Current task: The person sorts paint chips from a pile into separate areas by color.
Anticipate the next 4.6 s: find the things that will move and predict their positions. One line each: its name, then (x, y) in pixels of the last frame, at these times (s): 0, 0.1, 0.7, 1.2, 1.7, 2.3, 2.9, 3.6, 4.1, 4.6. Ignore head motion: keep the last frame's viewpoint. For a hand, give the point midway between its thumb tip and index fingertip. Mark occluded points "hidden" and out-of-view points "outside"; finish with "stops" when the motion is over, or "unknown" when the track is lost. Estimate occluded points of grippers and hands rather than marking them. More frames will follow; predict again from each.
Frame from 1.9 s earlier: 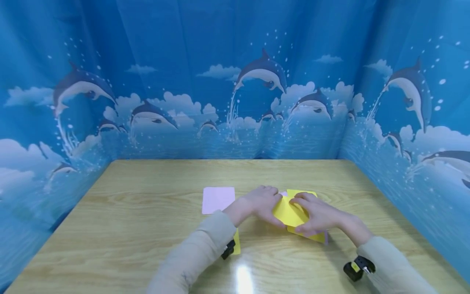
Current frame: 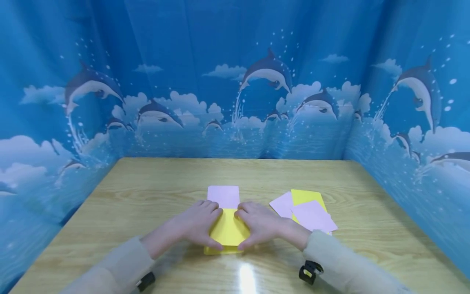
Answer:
yellow paint chip: (229, 227) (227, 229) (221, 233) stops
left hand: (220, 231) (218, 233) (213, 239) (214, 239) (231, 224) (247, 221) (272, 222) (299, 221) (305, 226) (305, 228)
right hand: (237, 232) (234, 233) (227, 239) (227, 238) (243, 222) (273, 214) (303, 213) (319, 217) (314, 219) (314, 221)

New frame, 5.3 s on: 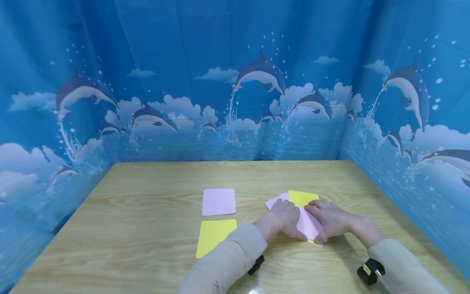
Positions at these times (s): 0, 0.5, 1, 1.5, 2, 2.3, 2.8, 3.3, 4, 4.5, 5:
pink paint chip: (308, 222) (304, 218) (288, 209) (265, 203) (244, 199) (232, 198) (220, 197) (219, 198) stops
left hand: (300, 229) (297, 224) (280, 214) (259, 205) (238, 203) (226, 202) (214, 201) (214, 203) (214, 204) (215, 203) (223, 202)
right hand: (309, 224) (307, 219) (291, 211) (269, 205) (250, 202) (239, 200) (226, 199) (224, 201) (223, 203) (224, 201) (233, 197)

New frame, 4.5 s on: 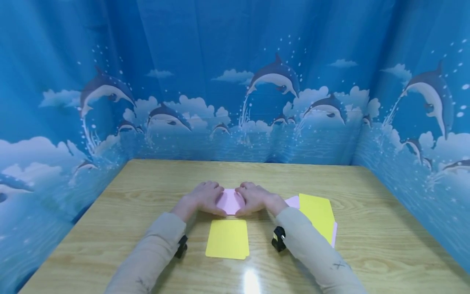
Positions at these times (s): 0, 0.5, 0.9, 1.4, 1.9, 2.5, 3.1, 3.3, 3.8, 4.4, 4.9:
yellow paint chip: (316, 224) (316, 224) (316, 224) (316, 224) (316, 224) (316, 224) (316, 224) (309, 222) (306, 222) (307, 219) (302, 207)
left hand: (225, 203) (233, 202) (244, 202) (258, 205) (274, 211) (292, 219) (302, 229) (303, 229) (305, 229) (307, 228) (300, 215)
right hand: (235, 201) (244, 198) (257, 197) (276, 198) (299, 202) (312, 223) (316, 232) (316, 232) (314, 230) (313, 227) (310, 215)

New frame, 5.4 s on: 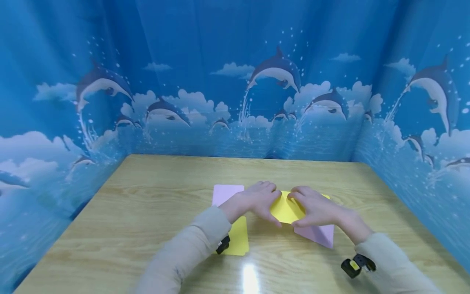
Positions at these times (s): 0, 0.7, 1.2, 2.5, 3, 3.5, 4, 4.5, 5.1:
yellow paint chip: (287, 207) (260, 212) (242, 222) (227, 236) (228, 236) stops
left hand: (279, 212) (253, 216) (235, 226) (219, 241) (220, 241) (231, 229) (247, 218) (265, 214) (287, 216)
right hand: (290, 212) (263, 216) (247, 226) (230, 241) (230, 240) (240, 225) (264, 219) (288, 215) (307, 218)

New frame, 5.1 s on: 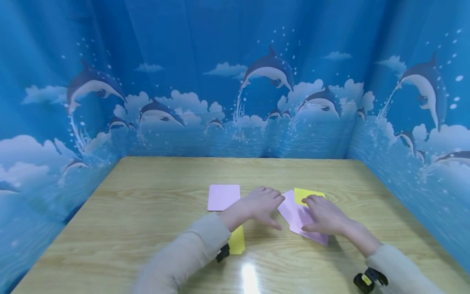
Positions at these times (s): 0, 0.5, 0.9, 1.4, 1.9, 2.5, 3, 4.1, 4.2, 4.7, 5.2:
pink paint chip: (308, 225) (308, 225) (307, 223) (306, 223) (307, 223) (301, 213) (283, 206) (240, 193) (237, 192) (227, 193) (224, 195)
left hand: (282, 214) (297, 224) (302, 228) (303, 227) (303, 227) (297, 216) (276, 209) (236, 197) (233, 196) (223, 196) (220, 197)
right hand: (302, 216) (309, 226) (310, 227) (309, 226) (309, 226) (302, 215) (287, 209) (245, 196) (242, 195) (231, 195) (228, 197)

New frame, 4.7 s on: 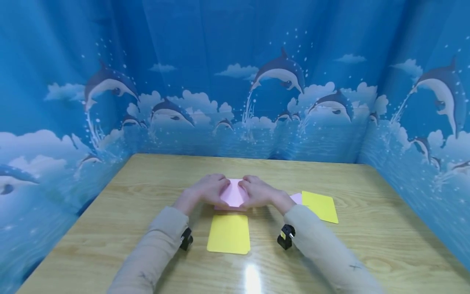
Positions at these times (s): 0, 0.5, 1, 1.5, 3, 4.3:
left hand: (230, 196) (227, 197) (228, 200) (229, 199) (273, 191) (311, 215)
right hand: (239, 195) (235, 197) (235, 200) (234, 199) (295, 193) (322, 212)

